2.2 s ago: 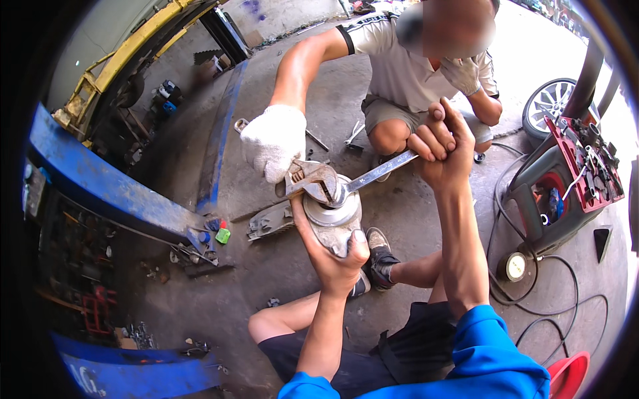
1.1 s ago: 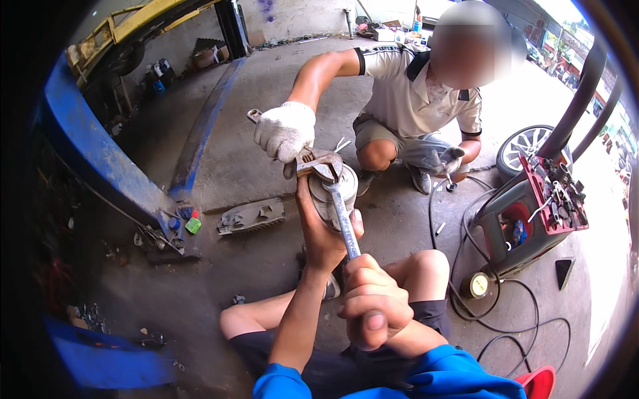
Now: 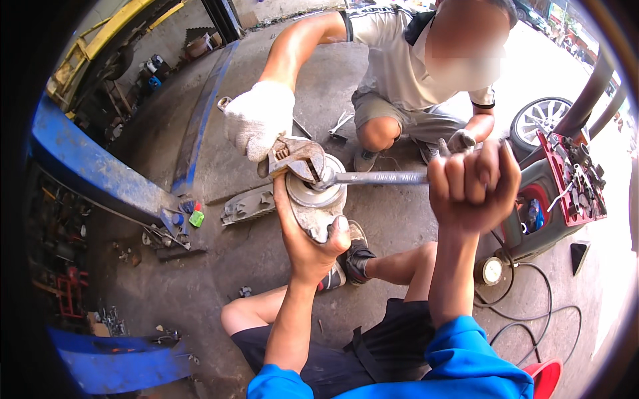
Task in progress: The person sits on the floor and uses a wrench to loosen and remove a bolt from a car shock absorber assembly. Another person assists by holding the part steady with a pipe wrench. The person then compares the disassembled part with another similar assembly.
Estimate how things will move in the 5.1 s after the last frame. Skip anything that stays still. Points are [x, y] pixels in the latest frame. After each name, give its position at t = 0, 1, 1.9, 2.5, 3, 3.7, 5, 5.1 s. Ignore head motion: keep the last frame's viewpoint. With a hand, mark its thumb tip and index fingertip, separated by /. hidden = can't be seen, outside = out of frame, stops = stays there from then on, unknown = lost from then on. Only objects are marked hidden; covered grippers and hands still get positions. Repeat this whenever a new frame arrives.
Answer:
silver combination wrench: [397, 178] [273, 261] [426, 323] [415, 169] [398, 170] [385, 135] [336, 160] [341, 156]
shock absorber assembly with aluminium top mount: [318, 191] [351, 198] [336, 196] [300, 191] [296, 189] [319, 191] [293, 184] [293, 183]
left hand: [341, 222]/[282, 168] [386, 227]/[310, 171] [356, 236]/[309, 173] [300, 225]/[268, 163] [291, 224]/[268, 160] [315, 222]/[295, 157] [272, 214]/[280, 150] [279, 213]/[281, 149]
right hand: [508, 145]/[492, 182] [215, 325]/[223, 322] outside [543, 157]/[534, 164] [489, 134]/[488, 137] [455, 65]/[450, 78] [356, 168]/[354, 152] [360, 165]/[358, 151]

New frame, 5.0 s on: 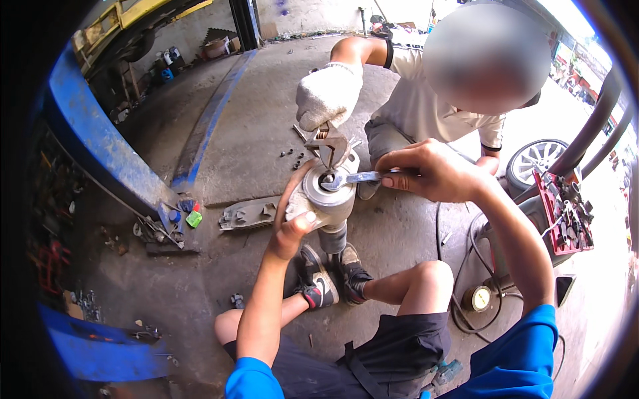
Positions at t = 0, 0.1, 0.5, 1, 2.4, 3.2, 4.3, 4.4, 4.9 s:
silver combination wrench: [371, 177] [378, 174] [393, 189] [397, 199] [408, 209] [393, 229] [335, 268] [347, 266] [367, 275]
shock absorber assembly with aluminium top mount: [329, 194] [330, 192] [339, 196] [346, 202] [360, 206] [345, 213] [346, 215] [351, 212] [358, 218]
left hand: [311, 217]/[316, 161] [319, 217]/[317, 160] [347, 228]/[319, 169] [359, 230]/[325, 173] [382, 227]/[346, 181] [371, 235]/[335, 192] [356, 261]/[353, 244] [363, 238]/[358, 225] [378, 236]/[353, 209]
right hand: [390, 186]/[386, 172] [395, 183]/[391, 171] [412, 201]/[419, 197] [409, 212]/[423, 212] [422, 224]/[426, 217] [408, 243]/[395, 232] [322, 269]/[312, 273] [338, 272]/[324, 278] [363, 291]/[341, 297]

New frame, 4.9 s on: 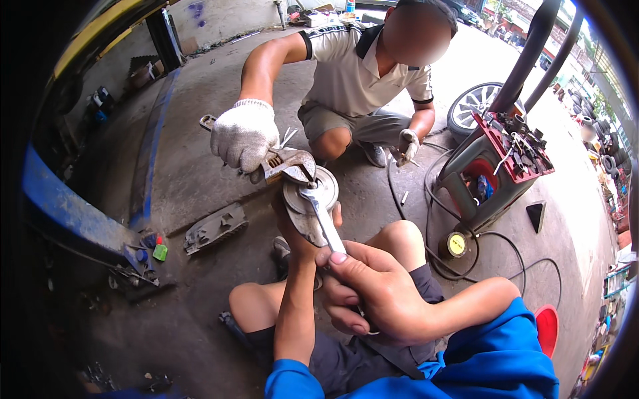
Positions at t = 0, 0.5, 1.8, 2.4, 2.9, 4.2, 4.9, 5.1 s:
silver combination wrench: [333, 239] [361, 239] [337, 207] [299, 233] [349, 238] [378, 182] [352, 210] [322, 234]
shock absorber assembly with aluminium top mount: [312, 196] [312, 196] [293, 194] [293, 187] [318, 192] [317, 202] [305, 196] [297, 195]
left hand: [335, 207]/[305, 188] [338, 206]/[298, 178] [327, 204]/[279, 175] [323, 229]/[291, 199] [342, 204]/[305, 177] [340, 218]/[304, 184] [333, 214]/[287, 181] [322, 215]/[288, 188]
right hand: [334, 255]/[316, 268] [382, 249]/[373, 272] [352, 206]/[350, 232] [295, 243]/[286, 256] [353, 251]/[346, 274] [395, 177]/[398, 200] [366, 209]/[373, 238] [331, 239]/[326, 264]

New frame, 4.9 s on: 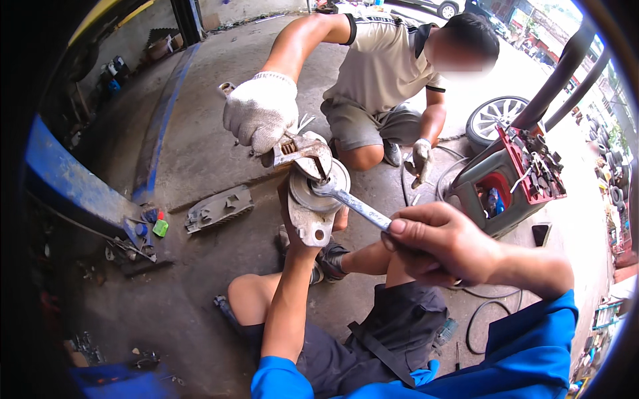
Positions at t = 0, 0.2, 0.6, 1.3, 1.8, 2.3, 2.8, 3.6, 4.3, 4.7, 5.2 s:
silver combination wrench: [375, 217] [340, 242] [298, 257] [365, 260] [400, 242] [397, 213] [368, 238] [340, 263] [405, 233] [399, 215] [394, 181]
shock absorber assembly with aluminium top mount: [318, 191] [309, 188] [306, 189] [338, 204] [333, 206] [331, 207] [317, 199] [311, 195] [299, 197] [313, 193] [316, 202]
left hand: [346, 213]/[301, 173] [334, 212]/[301, 180] [332, 257]/[307, 223] [360, 216]/[318, 182] [359, 223]/[311, 182] [339, 218]/[322, 186] [347, 221]/[300, 177] [337, 219]/[307, 186] [330, 220]/[309, 186] [343, 215]/[310, 175] [339, 221]/[309, 181]
right hand: [391, 219]/[393, 251] [350, 249]/[342, 276] [290, 269]/[279, 285] [373, 286]/[357, 304] [420, 248]/[414, 278] [420, 211]/[423, 239] [387, 241]/[381, 270] [362, 273]/[341, 298] [430, 238]/[423, 271] [421, 216]/[417, 248] [418, 174]/[426, 194]

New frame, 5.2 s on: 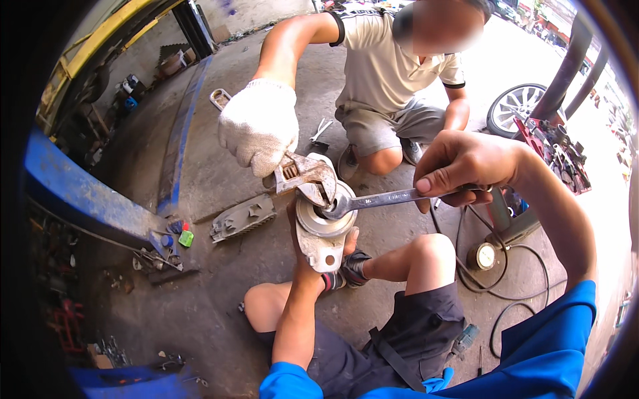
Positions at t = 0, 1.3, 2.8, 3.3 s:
silver combination wrench: [394, 198] [395, 186] [407, 203] [406, 211]
shock absorber assembly with aluminium top mount: [326, 215] [339, 205] [341, 205] [343, 208]
left hand: [351, 233]/[316, 195] [372, 215]/[296, 184] [377, 222]/[313, 176] [375, 227]/[313, 178]
right hand: [419, 189]/[430, 209] [416, 194]/[409, 178] [424, 218]/[418, 201] [426, 228]/[420, 211]

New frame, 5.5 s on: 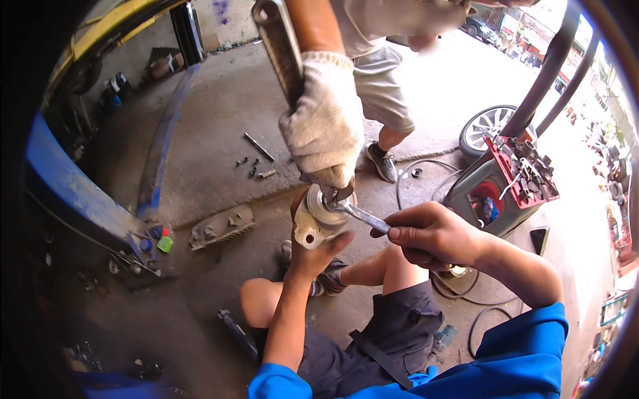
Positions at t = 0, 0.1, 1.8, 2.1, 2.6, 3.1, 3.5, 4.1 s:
silver combination wrench: [377, 223] [379, 225] [392, 240] [392, 234] [388, 222] [394, 223] [399, 223] [396, 233]
shock absorber assembly with aluminium top mount: [323, 213] [325, 212] [318, 235] [322, 223] [323, 219] [335, 214] [339, 223] [334, 230]
left hand: [353, 230]/[311, 187] [337, 249]/[314, 193] [321, 183]/[318, 168] [321, 179]/[317, 164] [322, 180]/[316, 163] [338, 179]/[333, 157] [333, 180]/[327, 162] [321, 186]/[318, 172]
right hand: [393, 230]/[384, 241] [389, 233]/[379, 242] [404, 250]/[382, 257] [409, 242]/[382, 233] [407, 229]/[384, 227] unknown

